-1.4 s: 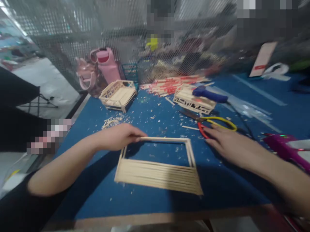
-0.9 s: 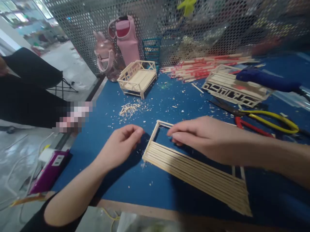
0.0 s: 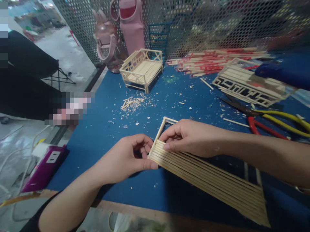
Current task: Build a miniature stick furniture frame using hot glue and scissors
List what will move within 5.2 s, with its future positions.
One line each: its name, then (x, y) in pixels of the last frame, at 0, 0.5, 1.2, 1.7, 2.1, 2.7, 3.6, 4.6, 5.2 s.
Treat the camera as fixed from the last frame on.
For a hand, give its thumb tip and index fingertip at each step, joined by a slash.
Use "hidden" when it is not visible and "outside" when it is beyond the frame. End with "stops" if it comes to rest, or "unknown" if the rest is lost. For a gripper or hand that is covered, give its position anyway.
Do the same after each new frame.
slatted wooden stick frame: (208, 168) (198, 157) (223, 167) (233, 179) (231, 167) (221, 162) (217, 159) (229, 183) (231, 183)
left hand: (161, 165)/(155, 153) (156, 152)/(149, 138) (237, 213)/(199, 184) (188, 151)/(182, 139) (204, 212)/(205, 210) (189, 183)/(195, 186) (195, 211)/(184, 194) (200, 198)/(167, 187) (180, 202)/(178, 183)
right hand: (165, 149)/(159, 152) (255, 92)/(306, 116) (263, 109)/(288, 133) (265, 212)/(282, 200) (236, 171)/(258, 180) (216, 192)/(201, 189) (211, 189)/(215, 189) (213, 229)/(197, 215) outside/(193, 196)

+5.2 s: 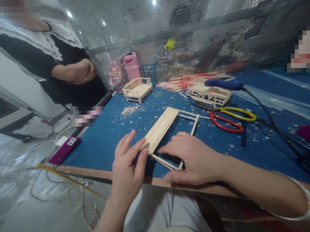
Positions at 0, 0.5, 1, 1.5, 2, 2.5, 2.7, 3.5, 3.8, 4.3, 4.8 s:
slatted wooden stick frame: (171, 137) (166, 133) (164, 140) (165, 139) (168, 129) (160, 102) (157, 99) (160, 104) (150, 96) (162, 112) (160, 112)
left hand: (144, 151)/(146, 143) (144, 153)/(142, 141) (164, 131)/(152, 112) (158, 115)/(155, 118) (161, 114)/(155, 116) (157, 100)/(151, 92) (154, 97)/(148, 90) (158, 101)/(153, 96) (142, 90)/(136, 88) (155, 102)/(151, 97) (160, 107)/(153, 99)
right hand: (161, 181)/(159, 158) (168, 174)/(163, 158) (165, 149)/(165, 146) (187, 107)/(196, 119) (180, 109)/(188, 120) (192, 89)/(195, 91) (161, 100)/(156, 98) (158, 103)/(154, 110) (186, 81)/(183, 75) (170, 100)/(167, 100) (160, 110)/(157, 117)

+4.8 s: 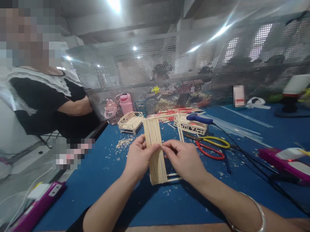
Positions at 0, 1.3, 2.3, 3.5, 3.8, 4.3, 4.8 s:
slatted wooden stick frame: (164, 148) (167, 154) (166, 156) (172, 162) (174, 161) (176, 165) (174, 170)
left hand: (164, 144)/(155, 136) (178, 184)/(175, 157) (142, 150)/(150, 140) (192, 160)/(188, 169) (197, 160)/(194, 173) (151, 131)/(150, 134) (145, 162)/(140, 158)
right hand: (163, 146)/(160, 152) (183, 131)/(180, 128) (173, 151)/(177, 153) (190, 151)/(210, 164) (193, 156)/(210, 164) (192, 159)/(208, 168) (188, 159)/(206, 171)

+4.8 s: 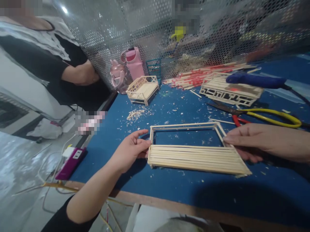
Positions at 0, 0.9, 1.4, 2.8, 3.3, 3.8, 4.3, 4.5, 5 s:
slatted wooden stick frame: (192, 149) (181, 142) stops
thin wooden stick: hidden hidden hidden (165, 197) (140, 147) outside (225, 106) (219, 102) (187, 144)
thin wooden stick: hidden hidden hidden (159, 198) (132, 147) outside (223, 112) (208, 118) (208, 118)
red and clear plastic wrapper: hidden hidden hidden (141, 188) (176, 213) (137, 115) (163, 99) stops
left hand: (155, 140)/(149, 131) (140, 110)/(142, 112) (140, 112)/(139, 106) unknown
right hand: (218, 139)/(242, 155) (195, 108)/(190, 109) (172, 88)/(174, 82) (189, 210)/(181, 215) outside/(196, 226) unknown

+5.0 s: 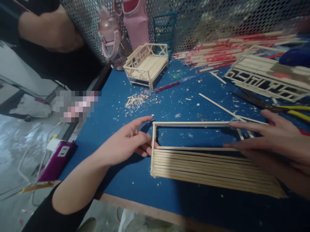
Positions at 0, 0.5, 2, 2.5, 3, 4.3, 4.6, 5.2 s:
red and yellow scissors: (277, 111) (277, 111) (277, 111) (277, 111) (277, 111) (277, 111) (273, 108) outside
thin wooden stick: (206, 149) (203, 151) (208, 152) (207, 151) (206, 151) (216, 136) (234, 119) (240, 118)
left hand: (154, 136)/(153, 119) (160, 142)/(155, 122) (160, 142)/(156, 123) (160, 143)/(156, 123) (158, 145)/(154, 119) (299, 132)/(280, 152) outside/(298, 134) outside
right hand: (247, 155)/(228, 151) (237, 157)/(227, 155) unknown

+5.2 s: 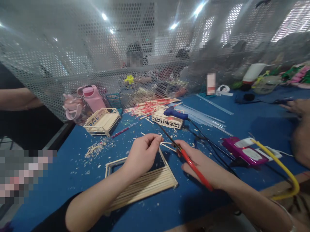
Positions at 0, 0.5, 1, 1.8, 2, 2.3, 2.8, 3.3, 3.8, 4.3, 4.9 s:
red and yellow scissors: (184, 155) (185, 156) (184, 157) (187, 160) (188, 160) (190, 161) (186, 159) (191, 147) (181, 140) (178, 139) (178, 139)
thin wooden stick: (140, 154) (140, 153) (141, 155) (140, 157) (141, 157) (141, 154) (142, 154) (135, 154) (128, 153) (118, 155) (101, 165)
thin wooden stick: (162, 144) (162, 144) (162, 144) (162, 144) (162, 144) (162, 144) (162, 144) (162, 144) (159, 157) (190, 188) (187, 168)
red and clear plastic wrapper: (124, 130) (124, 130) (124, 130) (124, 130) (124, 130) (124, 130) (124, 130) (124, 130) (138, 130) hidden hidden
left hand: (161, 136)/(163, 144) (165, 140)/(172, 146) (168, 142)/(176, 142) (169, 142)/(174, 146) (172, 142)/(174, 157) (177, 142)/(177, 157) (169, 139)/(167, 155) (164, 146)/(164, 154) (149, 155)/(155, 142) (137, 149)/(142, 140) (112, 166)/(122, 158)
right hand: (185, 165)/(170, 147) (175, 157)/(179, 145) (179, 161)/(179, 158) (181, 164)/(177, 159) (182, 165)/(181, 160) (184, 166)/(181, 161) (183, 167)/(180, 159) (183, 152)/(188, 156) (179, 145)/(187, 142) (177, 157)/(178, 158) (197, 175)/(192, 176)

